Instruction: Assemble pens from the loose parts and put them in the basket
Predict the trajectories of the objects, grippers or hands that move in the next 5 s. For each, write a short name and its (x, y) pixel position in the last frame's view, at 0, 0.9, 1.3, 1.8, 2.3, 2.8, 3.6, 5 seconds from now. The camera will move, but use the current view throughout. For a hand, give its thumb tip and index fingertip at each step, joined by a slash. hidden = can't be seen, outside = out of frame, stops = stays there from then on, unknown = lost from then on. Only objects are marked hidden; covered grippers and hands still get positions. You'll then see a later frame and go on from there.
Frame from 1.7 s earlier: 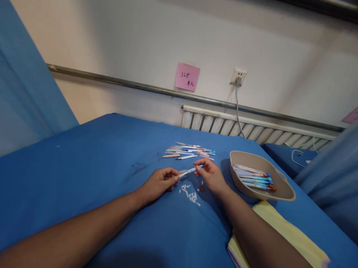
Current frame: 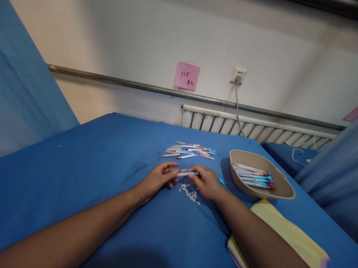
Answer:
light blue pen: (187, 173) (189, 175) (182, 166) (184, 168) (184, 172) (186, 171) (188, 173) (192, 180)
brown pen topper: (203, 186) (203, 186) (203, 186) (204, 183) (204, 179) (206, 168) (206, 170) (206, 173)
left hand: (180, 173)/(179, 171) (184, 182)/(182, 182) (182, 174)/(179, 174) (182, 175)/(181, 174) (183, 177)/(182, 176) (182, 178)/(183, 176) (183, 180)/(184, 178) (187, 187)/(187, 190)
right hand: (190, 176)/(188, 175) (187, 179)/(188, 167) (221, 162)/(219, 160) (201, 188)/(204, 186) (208, 181)/(206, 180) (208, 170)/(206, 169) (210, 171)/(205, 170) (207, 170)/(202, 172)

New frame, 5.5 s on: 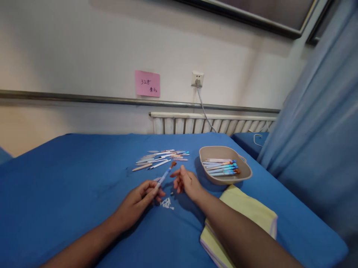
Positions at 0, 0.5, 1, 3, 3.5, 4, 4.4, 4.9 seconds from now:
light blue pen: (162, 179) (214, 148) (225, 152) hidden hidden hidden hidden hidden
brown pen topper: (174, 164) (228, 139) (236, 148) hidden hidden hidden hidden hidden
white ink refill: (161, 164) (161, 164) (161, 164) (161, 164) (162, 165) (165, 166) (166, 167) (176, 176)
left hand: (161, 189)/(163, 192) (211, 156)/(208, 157) (219, 157)/(218, 156) unknown
right hand: (183, 166)/(171, 178) (173, 176)/(173, 185) (172, 180)/(171, 179) (172, 183)/(171, 183) (173, 185)/(172, 187) (171, 185)/(171, 187) (170, 183)/(170, 181) (180, 170)/(179, 174)

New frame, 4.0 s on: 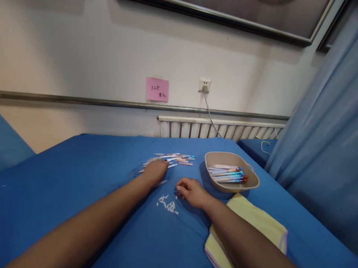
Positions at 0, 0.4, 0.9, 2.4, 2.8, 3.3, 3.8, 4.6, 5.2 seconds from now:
pale pink lower pen barrel: (162, 182) (160, 184) (159, 186) (164, 194) (166, 196) (166, 194) (164, 198) (161, 201) (160, 190)
white ink refill: (171, 169) (172, 170) (181, 179) (177, 188) (175, 192) (176, 190) (174, 194) (172, 197) (167, 184)
left hand: (165, 169)/(167, 170) (167, 177)/(169, 178) (156, 184)/(158, 180) (167, 195)/(169, 195) (169, 198)/(172, 201) (168, 196)/(171, 198) (169, 199)/(171, 201) (167, 203)/(169, 204) (166, 189)/(167, 193)
right hand: (176, 188)/(175, 190) (175, 186)/(175, 184) (186, 174)/(185, 178) (178, 182)/(178, 189) (174, 191)/(172, 196) (174, 189)/(176, 195) (171, 196)/(170, 198) (171, 197)/(167, 195) (186, 177)/(184, 176)

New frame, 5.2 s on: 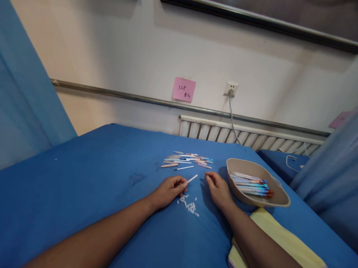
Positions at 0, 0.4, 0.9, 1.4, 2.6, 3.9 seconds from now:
pale pink lower pen barrel: (184, 185) (181, 178) (180, 178) (180, 177) (181, 178) (182, 180)
white ink refill: (191, 179) (187, 172) (185, 169) (184, 167) (188, 175) hidden
pink patterned upper pen barrel: (205, 166) (205, 166) (203, 165) (201, 173) (201, 173) (196, 179)
left hand: (190, 184)/(189, 188) (186, 176)/(187, 182) (185, 175)/(186, 179) (184, 174)/(185, 178) (186, 180)/(186, 180) (186, 179)/(182, 184)
right hand: (207, 176)/(204, 175) (206, 173)/(206, 165) (207, 174)/(207, 165) (206, 175)/(205, 175) (206, 171)/(205, 175) (198, 179)/(195, 179)

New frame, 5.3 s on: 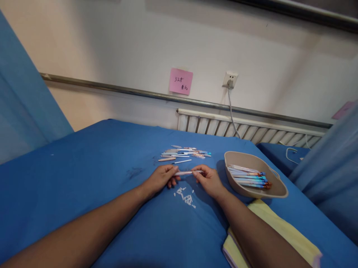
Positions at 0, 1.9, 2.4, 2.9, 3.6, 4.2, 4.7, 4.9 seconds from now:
pale pink lower pen barrel: (178, 173) (219, 164) hidden hidden hidden hidden hidden hidden
pink patterned upper pen barrel: (192, 172) (234, 162) hidden hidden hidden hidden hidden hidden
peach lower pen barrel: (167, 159) (167, 159) (167, 159) (167, 159) (168, 158) (171, 160) (179, 163) (183, 165)
white ink refill: (182, 162) (182, 162) (182, 162) (182, 162) (182, 162) (182, 162) (186, 162) (192, 162)
left hand: (181, 169)/(180, 173) (223, 164)/(223, 165) (244, 162)/(242, 163) (218, 160)/(218, 159) (165, 164)/(168, 158) (174, 161)/(173, 160) (180, 164)/(179, 166) (184, 167)/(184, 168)

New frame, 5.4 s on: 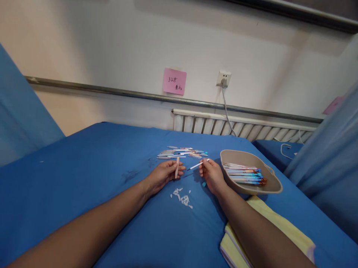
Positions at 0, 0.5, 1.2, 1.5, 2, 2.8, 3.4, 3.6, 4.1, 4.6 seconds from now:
peach lower pen barrel: (177, 168) (182, 168) (181, 172) (183, 172) (184, 173) (184, 173) (182, 170) (178, 166) (174, 167) (174, 166)
white ink refill: (197, 165) (200, 160) (191, 168) (189, 169) (190, 170) (190, 170) (189, 166) (184, 159) (179, 157) (179, 156)
left hand: (181, 164)/(183, 165) (185, 169)/(185, 170) (186, 174)/(187, 173) (186, 173)/(187, 173) (187, 175)/(188, 175) (187, 174)/(187, 174) (186, 172)/(184, 172) (182, 166)/(182, 167) (179, 162)/(180, 164) (178, 163)/(180, 164)
right hand: (203, 158)/(201, 163) (210, 155)/(206, 159) (194, 164)/(192, 167) (194, 166)/(188, 166) (192, 167)/(187, 169) (193, 166)/(188, 170) (203, 159)/(194, 161) (205, 159)/(200, 159) (200, 161)/(199, 156) (196, 156)/(194, 154)

